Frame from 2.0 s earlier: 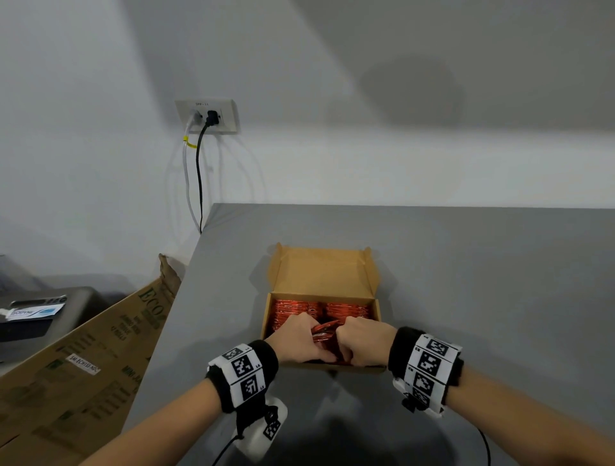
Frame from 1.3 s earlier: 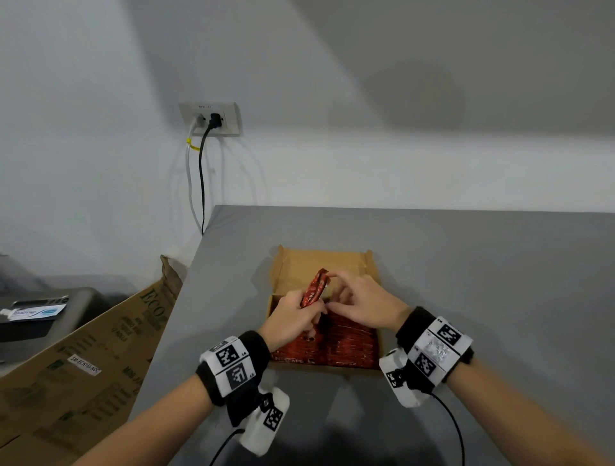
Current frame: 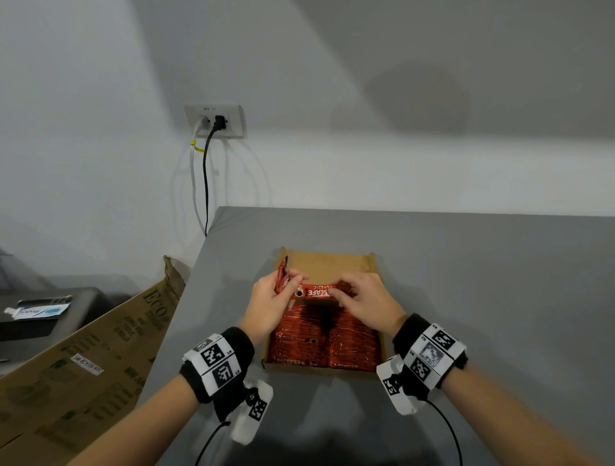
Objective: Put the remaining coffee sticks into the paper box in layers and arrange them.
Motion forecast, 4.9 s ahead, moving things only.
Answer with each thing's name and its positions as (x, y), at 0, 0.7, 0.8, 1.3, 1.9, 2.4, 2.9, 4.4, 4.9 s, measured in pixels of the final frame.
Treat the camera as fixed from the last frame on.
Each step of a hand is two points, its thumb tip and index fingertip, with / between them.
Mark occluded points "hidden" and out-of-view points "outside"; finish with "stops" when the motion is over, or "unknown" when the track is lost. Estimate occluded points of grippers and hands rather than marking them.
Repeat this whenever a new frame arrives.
red Nescafe coffee stick: (316, 291) (322, 284) (330, 288) (344, 349) hidden hidden hidden hidden hidden
red Nescafe coffee stick: (281, 276) (299, 283) (296, 291) (285, 286) (276, 294) (293, 281) (310, 310) (326, 272) (322, 319)
left hand: (301, 276)/(308, 281) (316, 289)/(317, 297) (303, 292)/(309, 305) (291, 297)/(280, 286) (268, 302)/(272, 300) (284, 288)/(289, 290) (302, 319)/(302, 325) (305, 274)/(311, 271) (285, 358)/(280, 341)
right hand: (328, 289)/(325, 288) (322, 294)/(325, 288) (332, 294)/(333, 289) (349, 349)/(348, 345) (354, 348)/(350, 356) (354, 351)/(351, 355) (344, 355)/(347, 356) (324, 277)/(328, 265) (322, 321)/(320, 324)

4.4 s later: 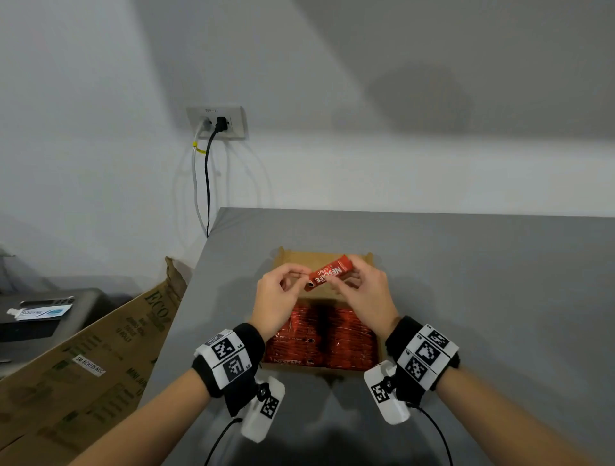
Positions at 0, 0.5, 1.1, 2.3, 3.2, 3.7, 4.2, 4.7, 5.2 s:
red Nescafe coffee stick: (328, 273) (323, 321) (289, 355) hidden hidden (297, 290) (319, 313) (363, 291) hidden
left hand: (307, 275)/(312, 272) (287, 360)/(282, 342) (280, 345)/(277, 342) (279, 352)/(277, 354) (296, 309)/(292, 304) (290, 268)/(296, 272) (313, 307)/(316, 301) (351, 358)/(341, 298) (352, 360)/(344, 309)
right hand: (325, 278)/(330, 266) (324, 322)/(321, 326) (303, 359)/(300, 355) (307, 348)/(302, 343) (294, 334)/(305, 335) (292, 302)/(296, 296) (327, 315)/(322, 308) (363, 296)/(361, 295) (359, 299)/(355, 303)

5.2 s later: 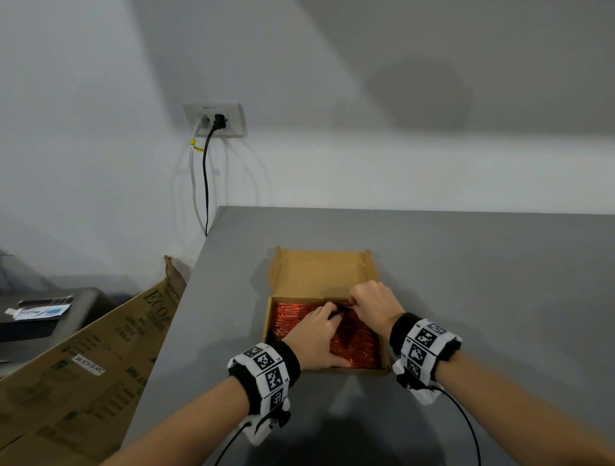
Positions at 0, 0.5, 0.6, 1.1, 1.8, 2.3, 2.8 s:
left hand: (352, 360)/(344, 308) (351, 360)/(344, 308) (351, 360)/(343, 307) (350, 361)/(342, 306) (352, 358)/(338, 308) (298, 316)/(309, 310) (297, 333)/(303, 330)
right hand: (359, 298)/(355, 302) (360, 296)/(356, 300) (360, 293)/(356, 298) (367, 295)/(362, 301) (348, 325)/(350, 303) (349, 330)/(353, 334) (321, 351)/(308, 331)

